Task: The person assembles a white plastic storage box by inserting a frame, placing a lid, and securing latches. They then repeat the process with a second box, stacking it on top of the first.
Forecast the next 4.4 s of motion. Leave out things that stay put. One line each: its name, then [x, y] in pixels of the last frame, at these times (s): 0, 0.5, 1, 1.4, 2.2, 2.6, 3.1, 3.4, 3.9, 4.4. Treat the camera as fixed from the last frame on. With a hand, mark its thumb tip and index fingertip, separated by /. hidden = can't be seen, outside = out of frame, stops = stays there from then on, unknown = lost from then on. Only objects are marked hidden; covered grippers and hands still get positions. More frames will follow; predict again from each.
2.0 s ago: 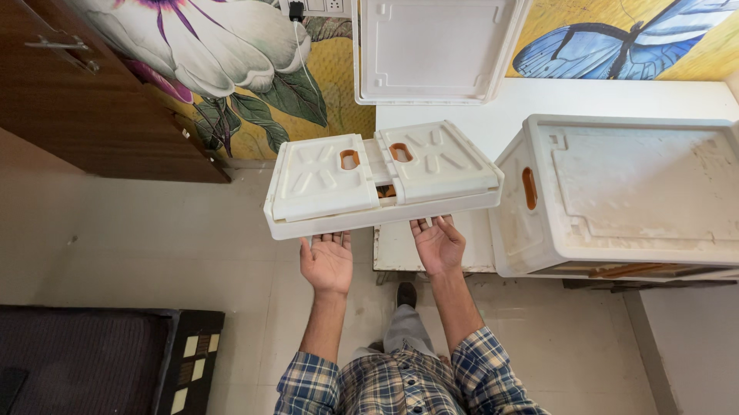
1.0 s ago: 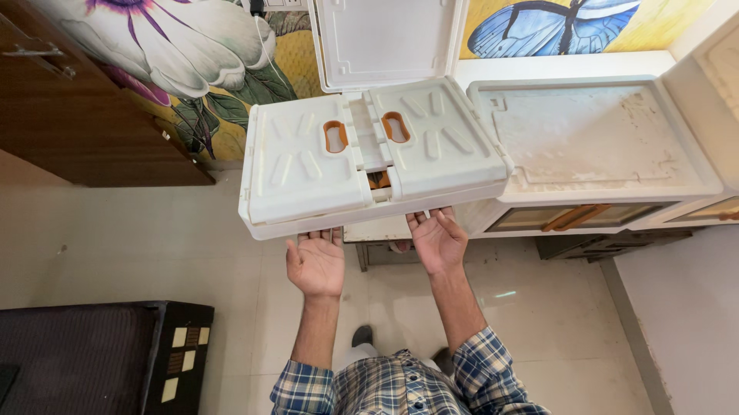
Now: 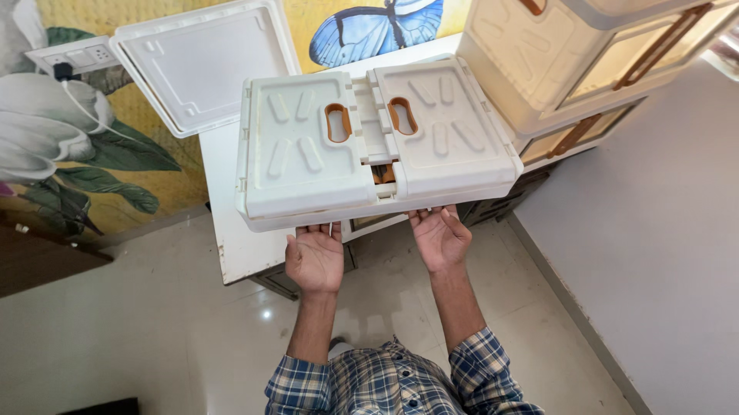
white foldable storage box with orange handles: [376, 143] [413, 143] [418, 155] [448, 177] [567, 245] [651, 317] [626, 372] [610, 373] [609, 364] [634, 365]
left hand: [288, 239]/[304, 206] [322, 222]/[332, 192] [316, 212]/[333, 187] [337, 216]/[356, 192] [460, 248]/[478, 228] [570, 282]/[579, 268] [592, 306]/[595, 305] [582, 308]/[582, 308] [568, 303]/[572, 305] [578, 313]/[582, 313]
right hand: [444, 213]/[441, 189] [470, 222]/[467, 202] [458, 243]/[462, 223] [471, 270]/[480, 249] [584, 339]/[590, 316] [691, 404]/[683, 382] outside outside outside outside

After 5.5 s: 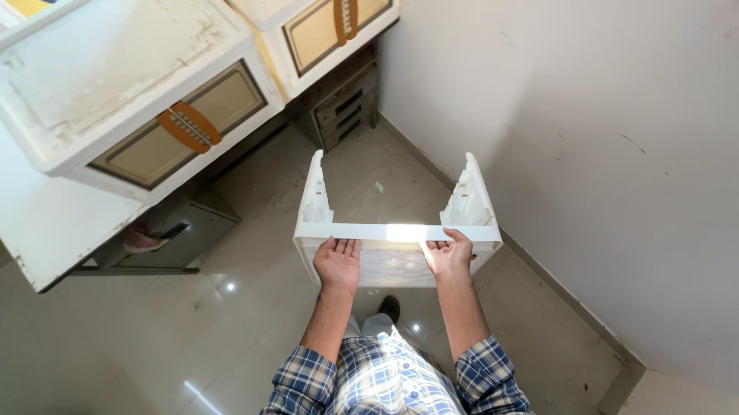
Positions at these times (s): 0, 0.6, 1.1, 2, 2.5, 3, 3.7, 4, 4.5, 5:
white foldable storage box with orange handles: [398, 231] [342, 229] [308, 239] [286, 248] [298, 262] [261, 289] [145, 245] [93, 214] outside outside
left hand: [330, 238]/[338, 228] [290, 260]/[294, 256] [249, 275]/[257, 270] [224, 338]/[247, 314] [245, 398]/[272, 355] outside/[251, 402] outside/[148, 383] outside/[95, 358] [17, 349]/[46, 291] [25, 219]/[64, 193]
right hand: [447, 230]/[438, 226] [391, 233]/[388, 230] [362, 245]/[363, 239] [364, 258]/[356, 249] [389, 267]/[376, 250] [384, 292]/[374, 273] [335, 295]/[316, 237] [291, 277]/[280, 220] [223, 206]/[206, 154] [189, 65]/[169, 34]

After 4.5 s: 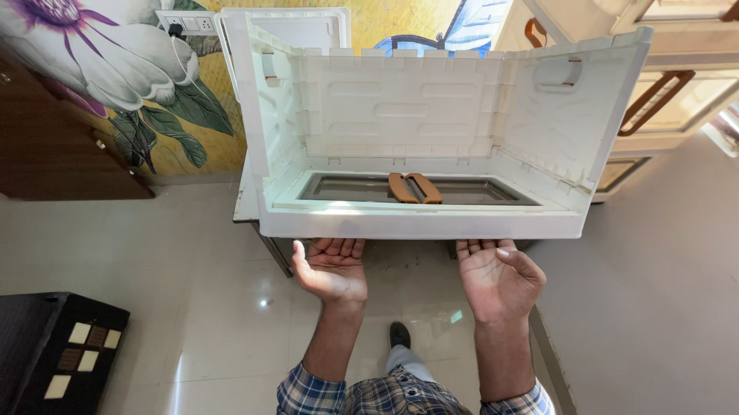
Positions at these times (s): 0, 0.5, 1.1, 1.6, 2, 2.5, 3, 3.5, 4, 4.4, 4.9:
white foldable storage box with orange handles: [425, 138] [432, 78] [422, 70] [407, 76] [409, 82] [416, 79] [411, 78] [412, 85] stops
left hand: [294, 244]/[332, 225] [332, 179]/[359, 179] [337, 169]/[359, 167] [324, 174]/[341, 166] [326, 183]/[342, 175] [331, 171]/[346, 164] [336, 168]/[352, 162] [343, 166]/[360, 170] [349, 162]/[359, 168] [335, 163]/[335, 167] [332, 147]/[321, 147]
right hand: [504, 251]/[493, 215] [500, 163]/[489, 140] [478, 153]/[469, 136] [457, 151]/[452, 147] [454, 155]/[454, 151] [458, 149]/[459, 144] [459, 148]/[456, 144] [468, 147]/[451, 166] [484, 148]/[479, 157] [498, 148]/[507, 148] [504, 141]/[511, 141]

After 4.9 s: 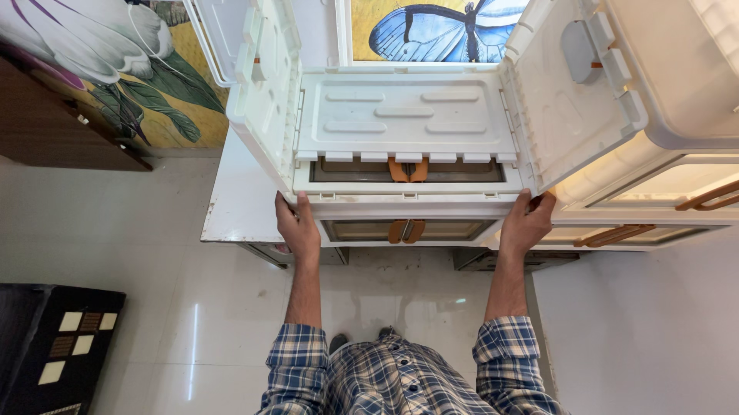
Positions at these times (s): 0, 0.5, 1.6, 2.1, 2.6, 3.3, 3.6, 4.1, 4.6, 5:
white foldable storage box with orange handles: [413, 110] [410, 111] [393, 109] [406, 115] [416, 103] [408, 112] stops
left hand: [301, 193]/[290, 185] [285, 191]/[287, 188] [284, 205]/[277, 204] [343, 186]/[333, 168] [346, 142]/[334, 119] [356, 72]/[337, 50] [352, 80]/[330, 53] [346, 81]/[317, 42] [338, 80]/[307, 38] [335, 78]/[299, 38]
right hand: [525, 191]/[534, 190] [519, 195]/[527, 197] [486, 208]/[497, 209] [455, 174]/[455, 166] [478, 130]/[480, 120] [460, 72]/[474, 52] [451, 82]/[467, 59] [470, 87]/[508, 56] stops

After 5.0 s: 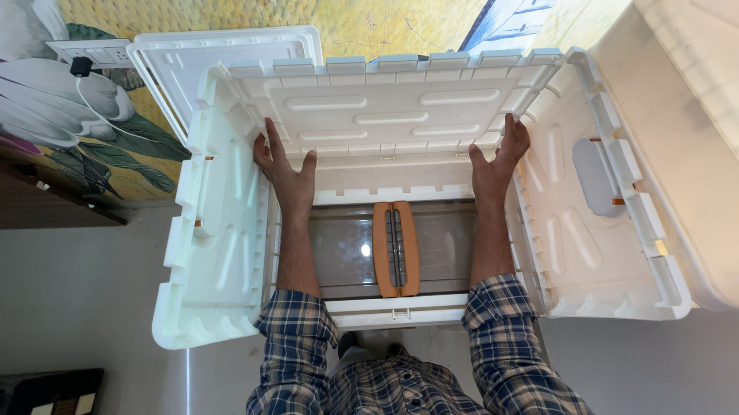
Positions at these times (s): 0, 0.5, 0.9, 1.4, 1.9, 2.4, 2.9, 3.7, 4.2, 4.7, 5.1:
white foldable storage box with orange handles: [404, 188] [410, 190] [412, 187] [418, 187] [420, 190] [419, 191] [416, 191] [401, 186] [403, 193] [405, 183] [404, 184]
left hand: [313, 155]/[266, 120] [317, 155]/[257, 126] [306, 146]/[260, 113] [299, 119]/[253, 79] [286, 101]/[205, 86] [287, 109]/[220, 86] [338, 93]/[280, 56] [432, 80]/[422, 32] [434, 92]/[421, 36] [422, 175]/[414, 145] [393, 226]/[375, 225]
right hand: [471, 149]/[509, 114] [475, 149]/[528, 118] [481, 150]/[527, 109] [442, 141]/[456, 101] [356, 112]/[348, 57] [355, 119]/[347, 59] [399, 117]/[415, 65] [520, 127]/[570, 110] [515, 140]/[559, 121] [478, 195]/[488, 178] [423, 236]/[430, 216]

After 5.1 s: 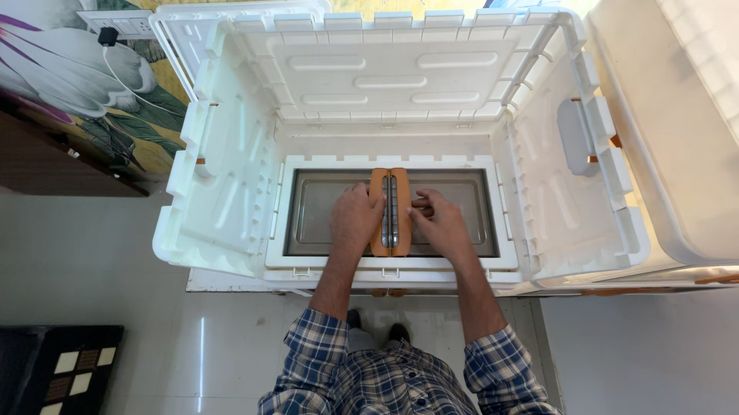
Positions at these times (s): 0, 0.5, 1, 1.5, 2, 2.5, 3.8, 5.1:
white foldable storage box with orange handles: [395, 156] [393, 154] [386, 149] [364, 170] [368, 179] [389, 200] [383, 192] [368, 178]
left hand: [384, 197]/[367, 196] [383, 187]/[373, 188] [376, 205]/[366, 203] [360, 236]/[350, 237] [358, 254]/[349, 256] [438, 255]/[424, 240] [473, 242]/[462, 211] [168, 230]/[170, 193]
right hand: [412, 207]/[421, 190] [401, 211]/[409, 180] [397, 224]/[406, 200] [388, 252]/[394, 243] [449, 264]/[457, 263] [605, 244]/[630, 222] [602, 244]/[626, 207] [327, 214]/[347, 200]

